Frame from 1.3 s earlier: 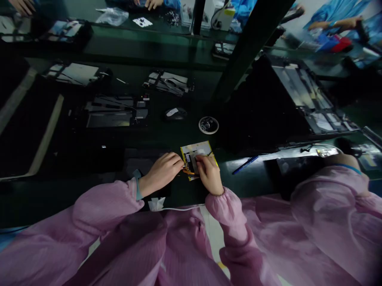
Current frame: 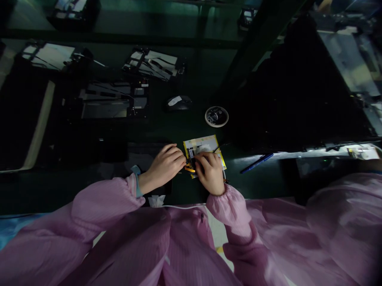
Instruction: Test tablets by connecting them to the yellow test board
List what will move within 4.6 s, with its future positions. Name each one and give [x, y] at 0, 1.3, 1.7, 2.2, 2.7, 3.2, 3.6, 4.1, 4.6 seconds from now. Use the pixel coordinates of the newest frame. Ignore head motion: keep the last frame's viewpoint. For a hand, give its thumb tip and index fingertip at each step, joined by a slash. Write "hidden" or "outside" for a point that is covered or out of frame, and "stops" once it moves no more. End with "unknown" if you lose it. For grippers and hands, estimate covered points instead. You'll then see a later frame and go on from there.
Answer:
orange test cable: [190, 168] [198, 173] [201, 177] [201, 189] [191, 179] [188, 172] [188, 171] [186, 171] [186, 168]
left hand: [185, 162]/[184, 164] [186, 180]/[186, 170] [204, 208]/[209, 206] [190, 198]/[197, 198] [184, 188]/[187, 188] [177, 175]/[178, 178] [178, 174]/[179, 176] [179, 172]/[180, 173] [181, 173]/[183, 177]
right hand: [197, 162]/[193, 156] [230, 178]/[223, 168] [215, 190]/[215, 179] [213, 192]/[210, 191] [189, 188]/[192, 167] [183, 176]/[179, 177] [186, 173]/[180, 175] [183, 173]/[180, 173] [187, 174]/[185, 180]

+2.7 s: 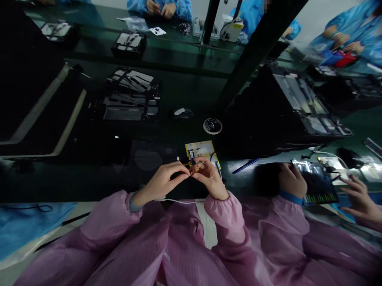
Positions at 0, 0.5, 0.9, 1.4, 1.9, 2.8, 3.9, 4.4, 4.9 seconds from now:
black tablet: [152, 160] [152, 160] [152, 160] [152, 160] [152, 160] [150, 167] [150, 167] [155, 180] [156, 177]
left hand: [188, 174]/[190, 176] [182, 166]/[183, 168] [182, 166]/[183, 169] [183, 164]/[183, 167] [185, 166]/[186, 170] [108, 170]/[107, 161] [95, 153]/[110, 151] [106, 182]/[105, 170] [105, 165]/[110, 160]
right hand: [192, 175]/[194, 160] [187, 167]/[183, 168] [189, 165]/[184, 167] [186, 166]/[183, 167] [189, 167]/[187, 173] [204, 152]/[201, 146] [161, 185]/[167, 171] unknown

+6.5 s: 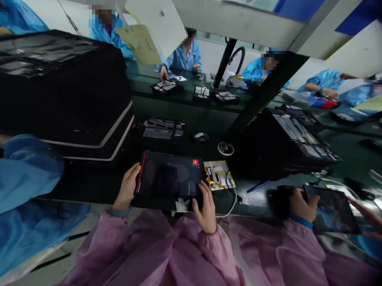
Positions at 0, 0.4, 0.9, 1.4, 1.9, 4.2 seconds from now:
black tablet: [169, 176] [168, 176] [168, 176] [169, 172] hidden [160, 179]
right hand: [195, 199]/[198, 185] [196, 201]/[197, 188] [198, 204]/[197, 192] [179, 203]/[175, 192] [179, 186]/[179, 173] [209, 179]/[206, 180]

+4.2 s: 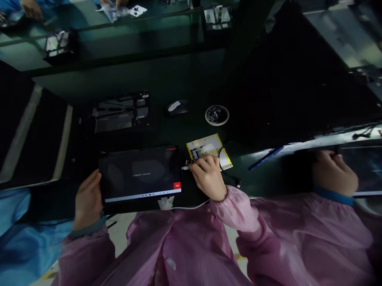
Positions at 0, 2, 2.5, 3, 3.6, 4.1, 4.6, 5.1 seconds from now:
white cable with black plug lead: hidden hidden [216, 184] [220, 175] [220, 175] [218, 174] [208, 172] [198, 169]
right hand: [193, 167]/[190, 168] [186, 173]/[184, 170] [212, 180]/[199, 169] [188, 172]/[187, 168] [187, 174]/[185, 171] [187, 173]/[184, 170] [179, 173]/[182, 162] [179, 160]/[177, 159]

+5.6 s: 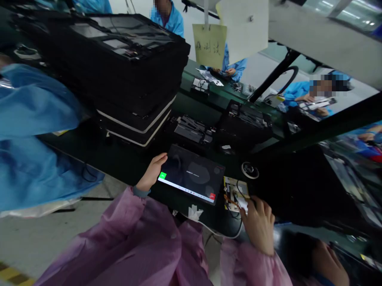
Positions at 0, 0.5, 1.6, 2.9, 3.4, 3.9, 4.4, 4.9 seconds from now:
black tablet: [191, 173] [194, 174] [191, 178] [188, 173] [185, 174] [182, 174] [180, 174] [186, 175]
white cable with black plug lead: [242, 208] [239, 214] [239, 214] [239, 214] [241, 215] [243, 216] [245, 218] hidden
right hand: [240, 202]/[240, 197] [169, 191]/[167, 177] [190, 181]/[187, 168] [238, 250]/[234, 247] [229, 195]/[228, 183] [240, 191]/[235, 188] [248, 209]/[240, 201] [242, 222]/[238, 220]

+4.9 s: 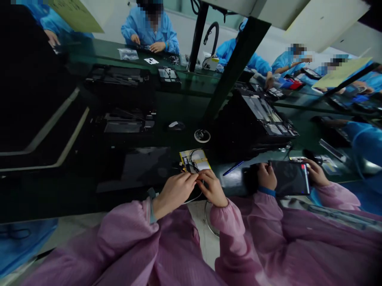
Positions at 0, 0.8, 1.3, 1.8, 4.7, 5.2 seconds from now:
black tablet: [145, 168] [145, 168] [145, 168] [145, 168] hidden [142, 115]
left hand: [191, 182]/[196, 178] [184, 161]/[183, 158] [177, 163]/[179, 161] [179, 162]/[180, 160] [127, 130]/[134, 134] [114, 139]/[127, 145]
right hand: [198, 180]/[195, 181] [195, 162]/[192, 163] [185, 165]/[187, 161] [187, 165]/[187, 161] unknown

